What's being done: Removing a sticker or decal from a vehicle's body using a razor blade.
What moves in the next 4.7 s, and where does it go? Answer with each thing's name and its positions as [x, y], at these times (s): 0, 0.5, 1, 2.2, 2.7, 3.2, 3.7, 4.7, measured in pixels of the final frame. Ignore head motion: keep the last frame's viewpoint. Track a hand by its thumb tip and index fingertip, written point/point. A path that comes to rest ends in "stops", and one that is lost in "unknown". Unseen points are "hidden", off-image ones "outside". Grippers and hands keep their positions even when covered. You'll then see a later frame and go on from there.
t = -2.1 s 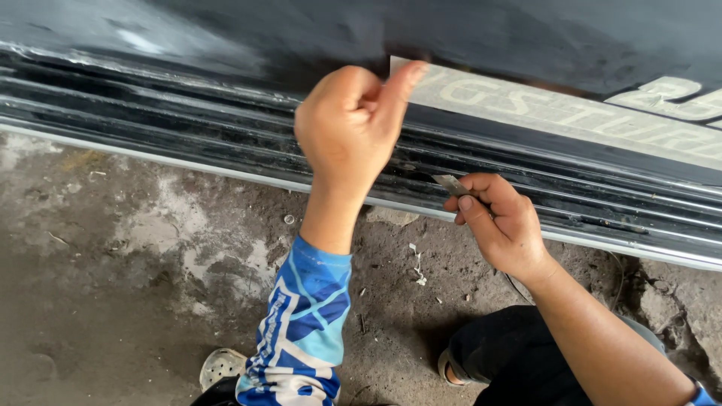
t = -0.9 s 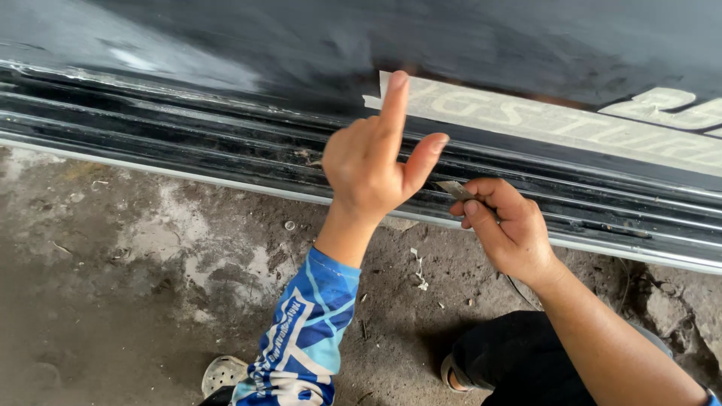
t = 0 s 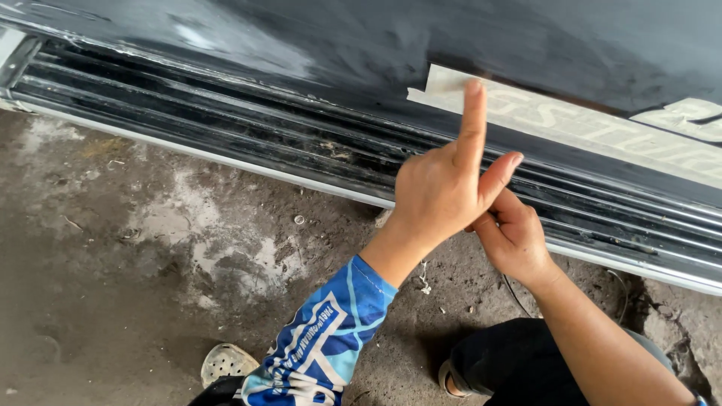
metal razor blade: hidden hidden hidden [489, 169] [472, 130] [441, 91] [439, 84] [438, 86]
left hand: [523, 163]/[477, 89] [523, 162]/[494, 93] [528, 163]/[493, 89] [489, 142]/[460, 86] [417, 83]/[405, 60] [439, 114]/[433, 88] [433, 109]/[429, 84] [433, 109]/[431, 90]
right hand: [476, 210]/[473, 206] [478, 207]/[474, 201] [476, 206]/[472, 200] [497, 189]/[486, 169] [469, 153]/[478, 123] [432, 130]/[444, 100] [430, 126]/[438, 99] [426, 125]/[435, 101]

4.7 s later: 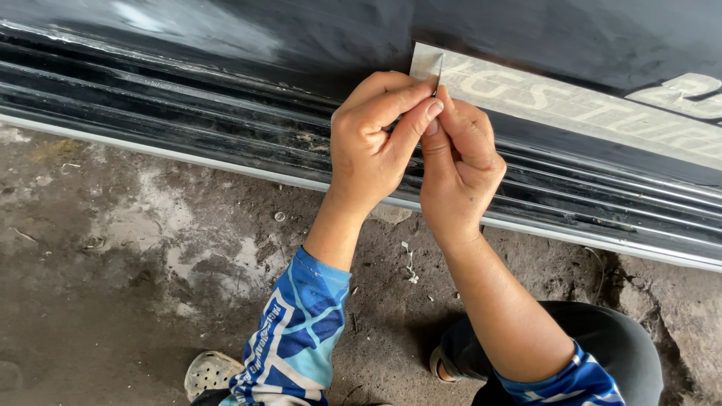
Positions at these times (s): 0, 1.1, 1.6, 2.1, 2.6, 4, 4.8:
metal razor blade: [439, 77] [435, 85] [442, 84] [523, 95] [531, 114] [492, 126] [487, 132]
left hand: [435, 102]/[432, 82] [433, 111]/[427, 94] [435, 112]/[429, 86] [461, 122]/[450, 70] [455, 120]/[458, 77] [397, 95]/[386, 78] [396, 75]/[396, 79]
right hand: [425, 119]/[435, 94] [424, 126]/[431, 103] [435, 128]/[443, 101] [511, 126]/[522, 102] [524, 145]/[531, 125] [511, 149]/[509, 140] [509, 149]/[508, 144]

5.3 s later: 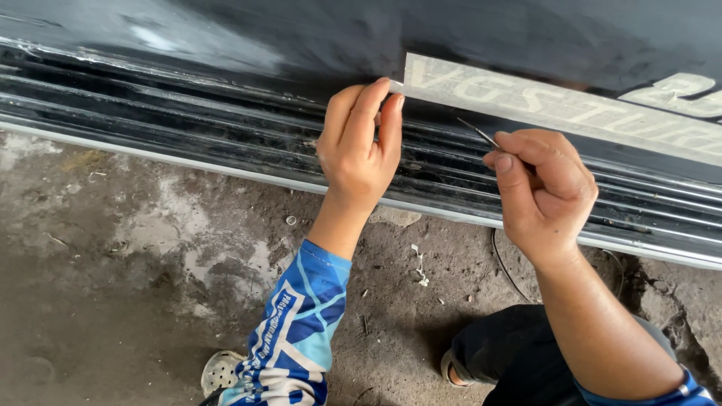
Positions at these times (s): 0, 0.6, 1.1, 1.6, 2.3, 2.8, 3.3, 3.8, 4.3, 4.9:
metal razor blade: [481, 134] [488, 140] [488, 137] [486, 138] [487, 139] [487, 138] [455, 125] [414, 108] [417, 108] [419, 125]
small strip of masking tape: [396, 87] [396, 84] [399, 85] [406, 88] [413, 101] [426, 111] [400, 113] [388, 117] [391, 121] [392, 135]
left hand: [397, 92]/[386, 81] [392, 87]/[382, 75] [393, 80]/[386, 86] [396, 89]/[393, 86] [406, 113]/[406, 116] [419, 128]/[419, 131] [419, 119]/[400, 128] [415, 123]/[398, 131] [418, 125]/[402, 134] [418, 141]/[402, 150]
right hand: [504, 150]/[502, 143] [508, 156]/[506, 145] [509, 154]/[508, 149] [510, 154]/[507, 148] [509, 153]/[507, 149] [510, 153]/[507, 149] [511, 112]/[506, 112] [453, 107]/[428, 102] [455, 111]/[433, 108] [464, 131]/[439, 124]

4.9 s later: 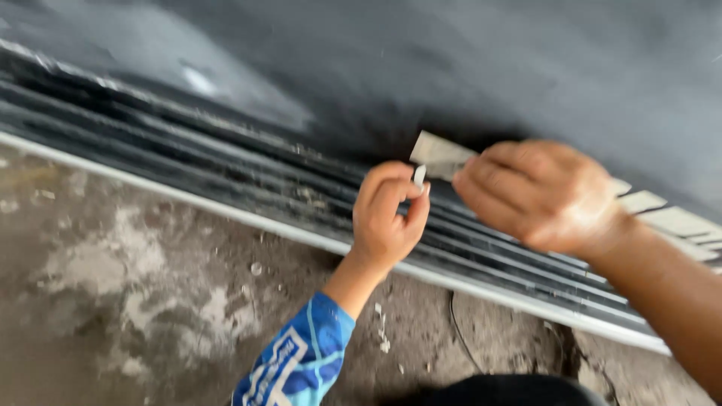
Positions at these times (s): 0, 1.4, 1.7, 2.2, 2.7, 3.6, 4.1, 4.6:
metal razor blade: [444, 170] [504, 137] [576, 152] [507, 241] [499, 240] [500, 240] [504, 239] [506, 238]
small strip of masking tape: [420, 175] [426, 159] [421, 157] [445, 165] [438, 164] [449, 161] [445, 161] [443, 159]
left hand: [425, 183]/[414, 189] [427, 176]/[419, 184] [423, 174]/[412, 175] [465, 181]/[447, 179] [484, 172]/[477, 181] [491, 170]/[485, 182] [486, 166]/[480, 179] [481, 160]/[475, 174]
right hand: [482, 181]/[464, 172] [546, 132]/[543, 140] [591, 175]/[610, 163] [521, 254]/[528, 243] [515, 254]/[521, 244] [514, 253]/[520, 245] [520, 251]/[525, 243] [520, 251]/[526, 242]

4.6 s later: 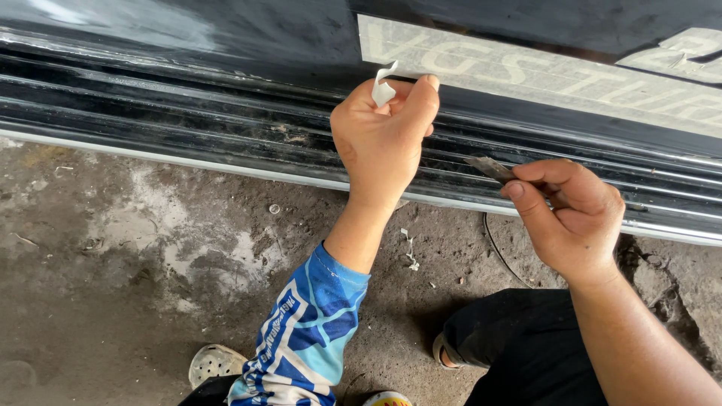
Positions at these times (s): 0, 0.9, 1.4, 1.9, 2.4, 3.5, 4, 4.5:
small strip of masking tape: [384, 88] [381, 80] [375, 68] [376, 66] [379, 71] [379, 75] hidden hidden
left hand: [429, 79]/[428, 98] [418, 76]/[418, 97] [412, 75]/[406, 101] [409, 71]/[380, 116] [402, 68]/[371, 115] [401, 68]/[362, 107] [404, 69]/[363, 105] [409, 67]/[373, 103]

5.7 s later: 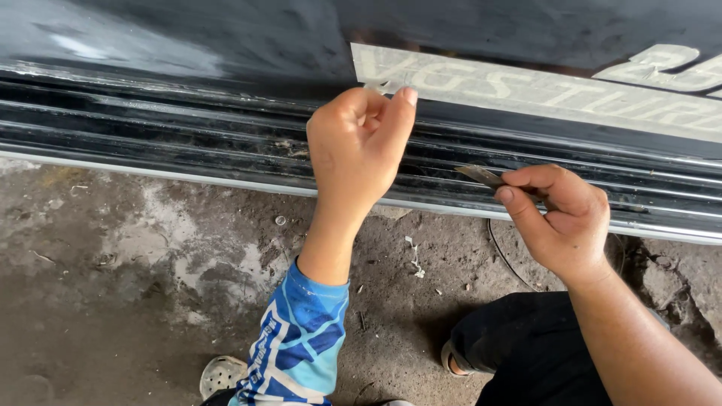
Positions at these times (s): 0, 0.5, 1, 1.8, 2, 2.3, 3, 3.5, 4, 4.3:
metal razor blade: [483, 177] [485, 177] [487, 180] [480, 175] [480, 176] [476, 175] [478, 184] [472, 184] [451, 122] [404, 101]
small strip of masking tape: [378, 88] [385, 85] [382, 82] [376, 83] [377, 85] [372, 86] [375, 89] [367, 88] [361, 88] [361, 88]
left hand: [414, 96]/[395, 129] [413, 79]/[391, 131] [405, 77]/[392, 122] [409, 79]/[397, 126] [410, 79]/[403, 126] [405, 78]/[400, 119] [387, 113]/[375, 116] [377, 92]/[369, 91] [418, 128]/[411, 114] [400, 121]/[396, 93]
right hand: [501, 190]/[510, 177] [503, 189]/[512, 177] [506, 191]/[515, 180] [497, 187]/[506, 174] [497, 187]/[505, 174] [494, 186]/[503, 174] [495, 192]/[502, 180] [490, 192]/[497, 181] [460, 145]/[468, 127] [401, 143]/[409, 124]

